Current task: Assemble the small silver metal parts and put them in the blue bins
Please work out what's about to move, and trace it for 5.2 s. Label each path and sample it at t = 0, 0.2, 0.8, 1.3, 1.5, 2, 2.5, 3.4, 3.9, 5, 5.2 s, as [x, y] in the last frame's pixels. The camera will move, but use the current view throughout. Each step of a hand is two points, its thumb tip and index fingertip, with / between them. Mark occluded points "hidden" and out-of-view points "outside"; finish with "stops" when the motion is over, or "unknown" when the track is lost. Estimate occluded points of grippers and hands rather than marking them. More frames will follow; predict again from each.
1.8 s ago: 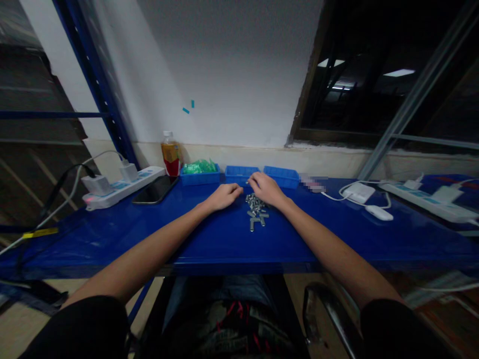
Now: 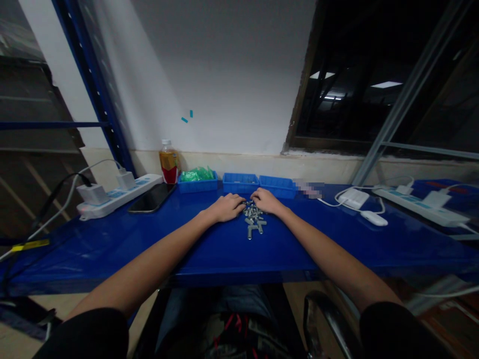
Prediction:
small silver metal part: hidden hidden [244, 193] [242, 187] [242, 186] [288, 177] hidden hidden hidden hidden hidden
small silver metal part: hidden hidden hidden hidden hidden hidden [241, 186] [243, 188] [274, 172] hidden hidden
small silver metal part: hidden hidden hidden hidden hidden hidden hidden hidden hidden [247, 186] [268, 175]
left hand: [245, 206]/[247, 202] [244, 206]/[245, 206] [247, 201]/[242, 196] [242, 190]/[243, 192] [241, 185]/[243, 191] [240, 205]/[241, 206] [242, 188]/[240, 183] [243, 189]/[242, 193] [236, 204]/[243, 202] [244, 192]/[241, 201] [241, 212]/[237, 212]
right hand: [254, 198]/[250, 201] [254, 203]/[247, 204] [244, 192]/[246, 193] [241, 188]/[243, 189] [243, 189]/[241, 188] [284, 177]/[286, 175] [244, 192]/[240, 187] [244, 192]/[243, 187] [272, 175]/[272, 174] [248, 185]/[250, 191] [269, 176]/[269, 179]

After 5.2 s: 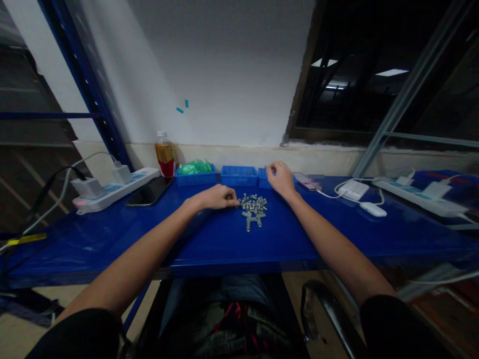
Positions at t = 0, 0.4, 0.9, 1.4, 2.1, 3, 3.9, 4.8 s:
left hand: [240, 205]/[236, 205] [231, 202]/[236, 201] [239, 186]/[235, 185] [243, 207]/[245, 206] [238, 180]/[236, 191] [237, 187]/[237, 192] [239, 202]/[240, 201] [235, 190]/[234, 191]
right hand: [267, 168]/[268, 171] [253, 179]/[253, 175] [239, 192]/[239, 191] [276, 172]/[279, 168] [239, 186]/[241, 187] [241, 191]/[239, 188] [251, 182]/[252, 179] [239, 192]/[241, 190]

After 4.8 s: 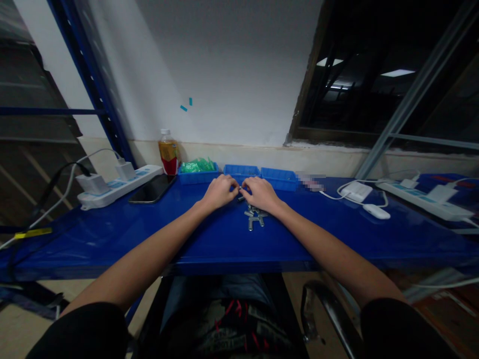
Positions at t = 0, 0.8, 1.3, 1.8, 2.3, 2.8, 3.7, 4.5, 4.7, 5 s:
small silver metal part: hidden [242, 191] [254, 169] hidden hidden hidden hidden hidden hidden hidden
small silver metal part: hidden hidden hidden [241, 187] [256, 173] hidden hidden hidden hidden hidden
left hand: [237, 188]/[237, 190] [238, 190]/[236, 193] [239, 193]/[245, 188] [239, 189]/[239, 185] [241, 192]/[245, 188] [241, 193]/[241, 191] [240, 199]/[244, 199] [246, 206]/[248, 203] [243, 204]/[244, 204] [242, 192]/[240, 186]
right hand: [241, 191]/[243, 189] [251, 187]/[250, 180] [255, 169]/[257, 173] [245, 191]/[245, 184] [257, 173]/[258, 176] [250, 187]/[249, 183] [270, 176]/[270, 175] [275, 171]/[276, 169] [267, 175]/[268, 173] [245, 194]/[243, 190]

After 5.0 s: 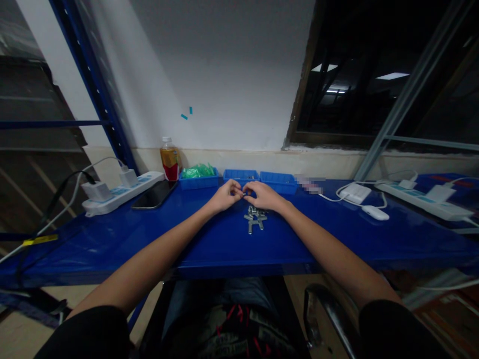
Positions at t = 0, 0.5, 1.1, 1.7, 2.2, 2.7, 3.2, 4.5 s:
left hand: [242, 196]/[240, 190] [243, 191]/[238, 185] [246, 204]/[245, 203] [243, 187]/[240, 197] [240, 202]/[249, 203] [230, 199]/[235, 197] [247, 208]/[253, 205] [246, 199]/[250, 196]
right hand: [245, 198]/[243, 194] [245, 195]/[242, 192] [269, 178]/[270, 178] [245, 194]/[247, 194] [256, 194]/[255, 195] [227, 220]/[227, 222] [279, 175]/[280, 175] [252, 191]/[251, 189]

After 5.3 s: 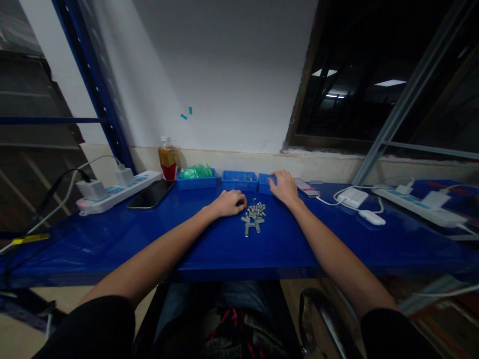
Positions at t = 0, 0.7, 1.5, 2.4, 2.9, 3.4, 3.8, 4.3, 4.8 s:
left hand: [245, 207]/[245, 207] [243, 194]/[240, 191] [242, 204]/[243, 206] [239, 192]/[240, 195] [250, 208]/[251, 209] [242, 190]/[242, 194] [246, 206]/[250, 205] [245, 189]/[244, 197] [251, 208]/[255, 206]
right hand: [270, 178]/[271, 176] [247, 199]/[245, 194] [262, 182]/[263, 182] [245, 196]/[245, 193] [279, 178]/[278, 174] [245, 195]/[244, 193] [274, 179]/[275, 174] [245, 195]/[244, 192] [276, 177]/[279, 173]

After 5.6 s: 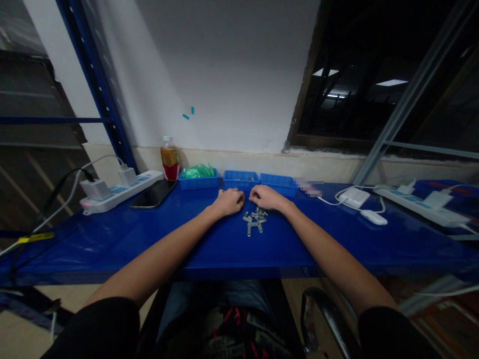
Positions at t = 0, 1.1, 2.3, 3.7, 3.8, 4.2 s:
pile of small silver metal parts: [255, 219] [255, 219] [254, 221] [245, 213] stops
left hand: [242, 202]/[242, 203] [248, 202]/[247, 196] [281, 239]/[282, 217] [236, 199]/[242, 200] [233, 196]/[239, 197] [226, 192]/[233, 193]
right hand: [251, 198]/[252, 200] [247, 196]/[247, 192] [268, 182]/[273, 180] [250, 192]/[249, 199] [250, 194]/[249, 199] [245, 202]/[243, 200]

